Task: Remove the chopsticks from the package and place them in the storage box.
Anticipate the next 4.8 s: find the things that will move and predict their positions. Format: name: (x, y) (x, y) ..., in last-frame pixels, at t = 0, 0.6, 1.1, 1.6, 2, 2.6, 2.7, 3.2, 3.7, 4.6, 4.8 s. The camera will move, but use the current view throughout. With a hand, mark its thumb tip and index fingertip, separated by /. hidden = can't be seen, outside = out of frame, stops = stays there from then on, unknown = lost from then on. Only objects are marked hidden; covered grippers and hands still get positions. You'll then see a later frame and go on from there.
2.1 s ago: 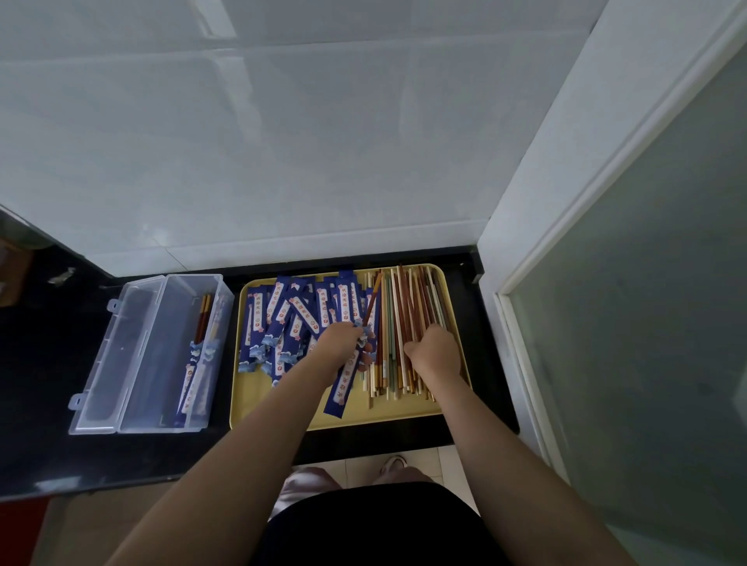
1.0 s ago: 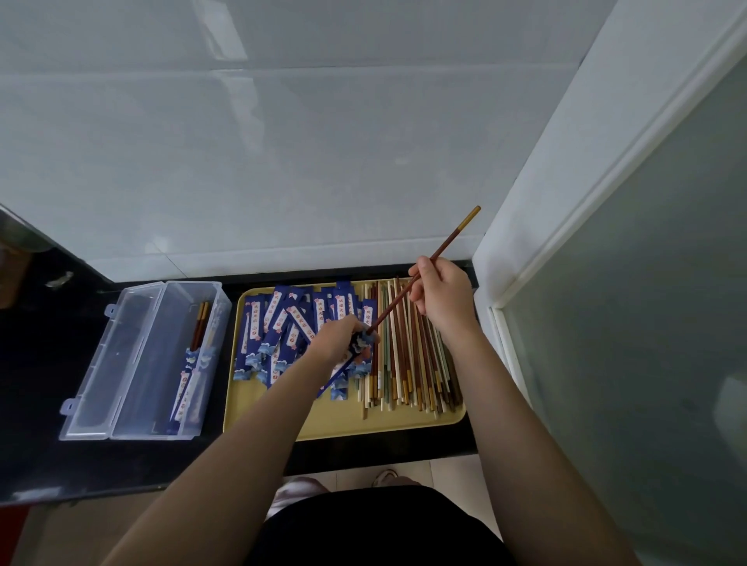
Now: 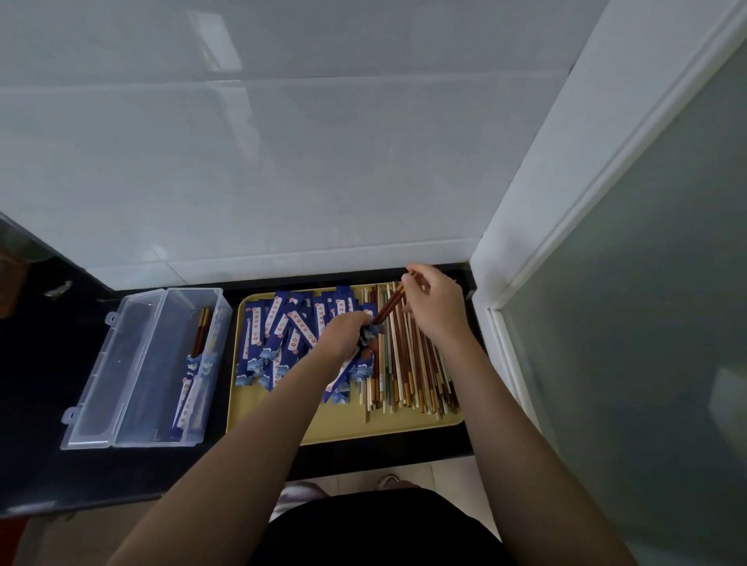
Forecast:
blue paper chopstick sleeve: (348, 365) (255, 384) (183, 399) stops
brown gold-tipped chopstick: (375, 326) (221, 298) (195, 346) stops
brown gold-tipped chopstick: (376, 319) (226, 297) (200, 345) stops
blue paper chopstick sleeve: (303, 329) (303, 329) (303, 329) (308, 339) (363, 321) (333, 373) (334, 374) (346, 333) (335, 343) (347, 379) (354, 389)
light wooden chopstick: hidden hidden hidden hidden hidden hidden hidden (423, 293) (413, 285) (374, 328) (369, 336)
left hand: (370, 324)/(381, 333) (202, 308)/(216, 317) (175, 347)/(178, 355) (277, 319)/(284, 308) (363, 323)/(353, 330) (355, 344)/(331, 338) (355, 348)/(333, 344) (364, 331)/(351, 346) (343, 344)/(332, 359) (363, 342)/(367, 345) (365, 352)/(361, 351)
right hand: (407, 274)/(410, 262) (331, 295)/(325, 298) (275, 362)/(289, 371) (316, 355)/(328, 367) (374, 299)/(374, 317) (379, 364)/(385, 367) (377, 365)/(385, 368) (430, 293)/(427, 288) (454, 245)/(436, 259) (452, 316)/(443, 326) (432, 359)/(434, 363)

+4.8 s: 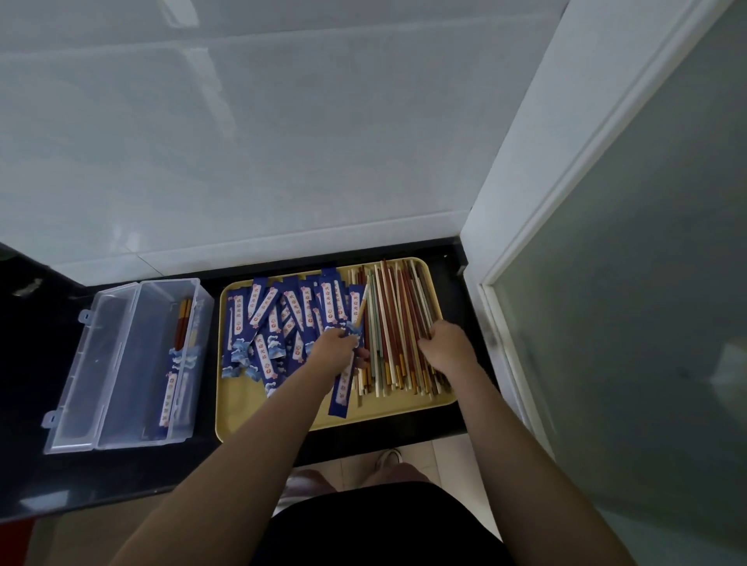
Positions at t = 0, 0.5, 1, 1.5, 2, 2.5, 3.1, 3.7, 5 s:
blue paper chopstick sleeve: (345, 373) (350, 380) (331, 372) (334, 364) (332, 369) (341, 374) (353, 368) (346, 367) (363, 365)
light wooden chopstick: (358, 320) (353, 324) (349, 315) (354, 307) (349, 313) (350, 319) (377, 317) (355, 314) (368, 313)
left hand: (354, 336)/(350, 335) (352, 345)/(357, 348) (340, 332)/(341, 344) (345, 324)/(347, 332) (342, 330)/(345, 335) (346, 334)/(347, 341) (368, 333)/(369, 340) (352, 329)/(356, 335) (366, 327)/(371, 329)
right hand: (425, 339)/(427, 343) (392, 348)/(422, 323) (409, 344)/(422, 328) (351, 358)/(367, 335) (384, 348)/(389, 332) (414, 337)/(413, 337) (407, 338)/(406, 332) (418, 338)/(420, 336) (400, 340)/(406, 336)

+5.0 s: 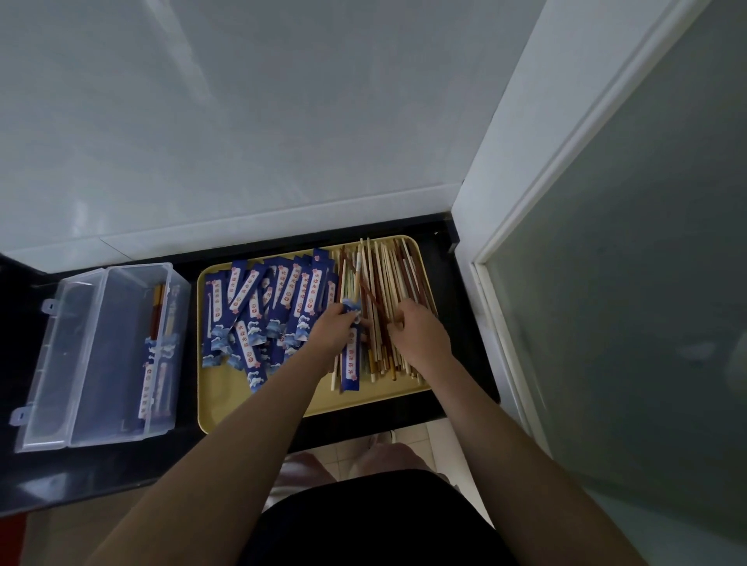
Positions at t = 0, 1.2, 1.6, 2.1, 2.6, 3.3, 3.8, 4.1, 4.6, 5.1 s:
blue paper chopstick sleeve: (351, 349) (349, 353) (350, 352) (349, 356) (349, 355) (350, 357) (346, 356) (336, 347) (314, 333) (316, 342)
light wooden chopstick: (355, 295) (351, 299) (347, 298) (343, 302) (344, 301) (342, 303) (337, 301) (340, 288) (338, 297) (341, 312)
light wooden chopstick: hidden hidden hidden hidden hidden (368, 306) (363, 292) (376, 274) (392, 252) (398, 257)
dark brown chopstick: hidden hidden (436, 310) (454, 290) stops
left hand: (353, 310)/(359, 312) (351, 315)/(357, 313) (349, 318)/(356, 314) (345, 322)/(350, 317) (345, 322)/(351, 319) (346, 323)/(353, 319) (339, 322)/(347, 320) (337, 306)/(344, 301) (324, 316)/(333, 322) (326, 323)/(334, 333)
right hand: (390, 323)/(395, 319) (397, 317)/(398, 310) (384, 328)/(386, 319) (386, 330)/(380, 306) (379, 332)/(383, 329) (381, 332)/(383, 334) (374, 318)/(371, 324) (380, 280)/(368, 283) (421, 213)/(401, 228) (433, 219)/(412, 233)

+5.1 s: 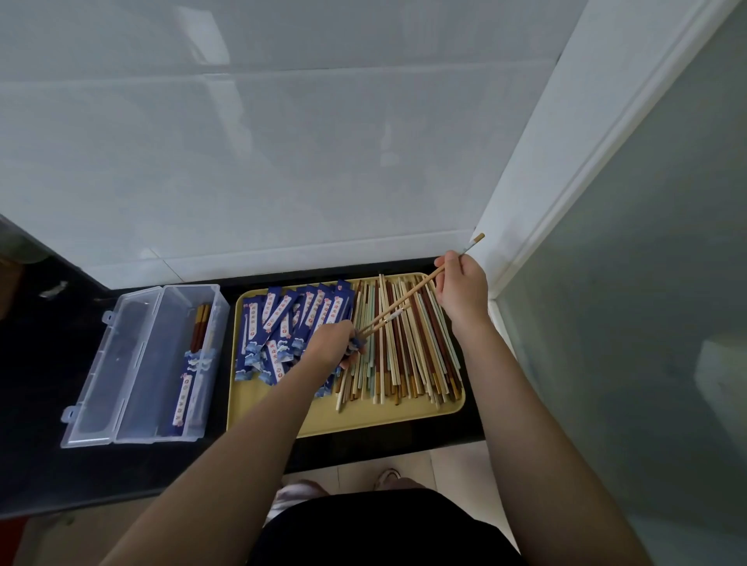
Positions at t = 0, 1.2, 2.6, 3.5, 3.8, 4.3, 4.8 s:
blue paper chopstick sleeve: (344, 358) (262, 295) (185, 394) (186, 386) (186, 386) hidden hidden
light wooden chopstick: (368, 333) (291, 294) (194, 337) (196, 343) (196, 343) hidden hidden
light wooden chopstick: (421, 285) (290, 289) (197, 336) (199, 343) (199, 343) hidden hidden
blue paper chopstick sleeve: hidden hidden (276, 306) (287, 288) (367, 297) (368, 357) (367, 377)
left hand: (353, 343)/(360, 352) (276, 298)/(277, 295) (207, 321)/(212, 321) (285, 304)/(274, 277) (375, 304)/(352, 311) (391, 326)/(384, 345) (395, 348)/(386, 365)
right hand: (451, 255)/(434, 265) (337, 269)/(337, 266) (275, 343)/(267, 324) (307, 291)/(301, 281) (378, 287)/(374, 269) (430, 349)/(440, 345) (418, 358)/(425, 356)

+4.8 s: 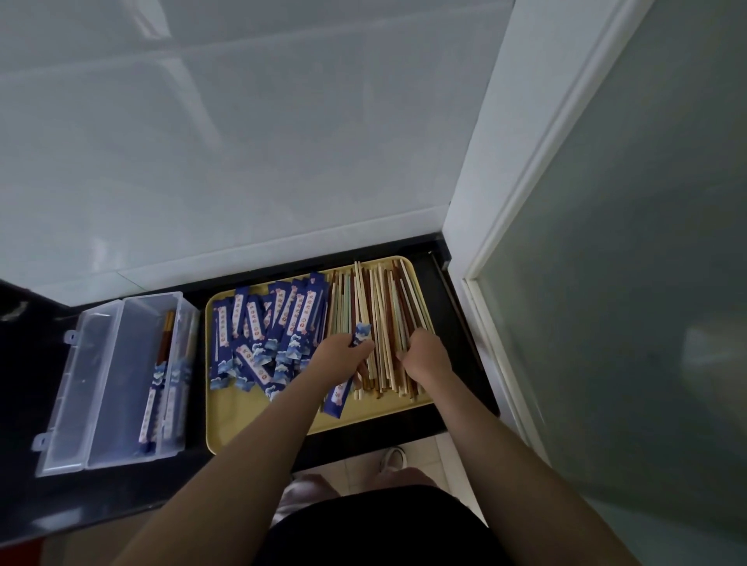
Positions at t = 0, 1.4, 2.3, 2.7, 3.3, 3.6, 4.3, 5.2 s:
blue paper chopstick sleeve: (347, 373) (334, 377) (332, 340) (339, 341) (334, 373) (330, 371) (314, 353) (242, 357)
brown gold-tipped chopstick: hidden (404, 322) (409, 263) (363, 295) (344, 316) (332, 313) (334, 320) (275, 301)
brown gold-tipped chopstick: hidden hidden hidden hidden (394, 329) (386, 328) (382, 257) (278, 298)
left hand: (372, 341)/(363, 361) (356, 348)/(352, 353) (353, 331)/(352, 331) (368, 316)/(363, 319) (341, 332)/(353, 339) (333, 328)/(340, 323) (326, 317)/(336, 333) (259, 302)/(272, 312)
right hand: (399, 348)/(406, 345) (403, 347)/(406, 352) (420, 239)/(403, 261) (385, 289)/(382, 305) (387, 348)/(394, 348) (379, 328)/(376, 312) (396, 226)/(379, 248) (295, 253)/(313, 232)

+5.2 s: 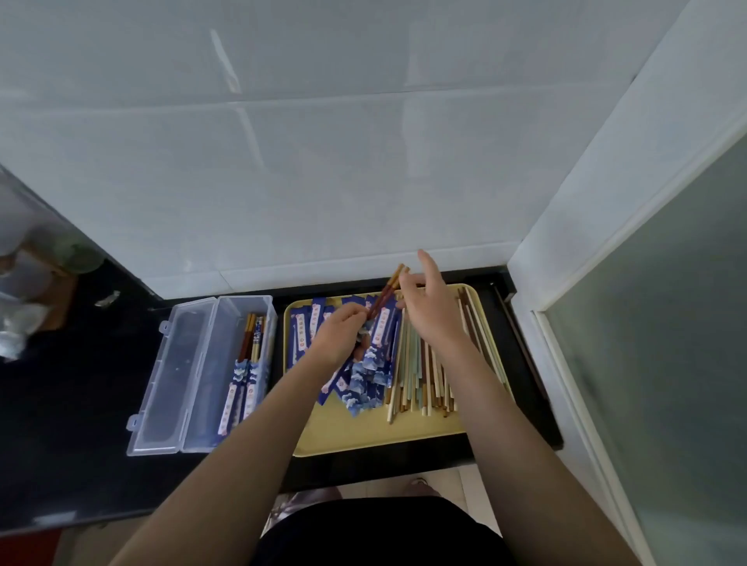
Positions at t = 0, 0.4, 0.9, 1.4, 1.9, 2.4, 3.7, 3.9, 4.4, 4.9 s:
blue paper chopstick sleeve: (343, 359) (238, 393) (235, 379) (233, 391) (231, 403) stops
brown gold-tipped chopstick: (373, 312) (241, 340) (241, 339) (241, 347) (242, 355) stops
brown gold-tipped chopstick: (377, 309) (244, 340) (244, 339) (244, 347) (245, 355) stops
blue paper chopstick sleeve: hidden (378, 325) (380, 323) (371, 296) (383, 326) (385, 375) (408, 346) (407, 345) (408, 340) (392, 367)
brown gold-tipped chopstick: hidden hidden hidden hidden hidden (476, 342) (488, 285) (487, 284) (479, 282) (408, 313)
left hand: (359, 311)/(370, 321) (236, 353)/(235, 336) (259, 347)/(247, 336) (249, 354)/(242, 342) (397, 334)/(382, 323) (411, 343)/(401, 346) (418, 351)/(412, 358) (416, 348)/(412, 357) (418, 341)/(414, 350) (411, 329)/(407, 335)
right hand: (402, 270)/(413, 253) (368, 340)/(376, 334) (384, 358)/(381, 357) (375, 328)/(378, 327) (385, 313)/(382, 324) (479, 379)/(481, 374) (515, 250)/(496, 268) (513, 248)/(495, 266) (505, 247)/(486, 265) (447, 338)/(447, 349)

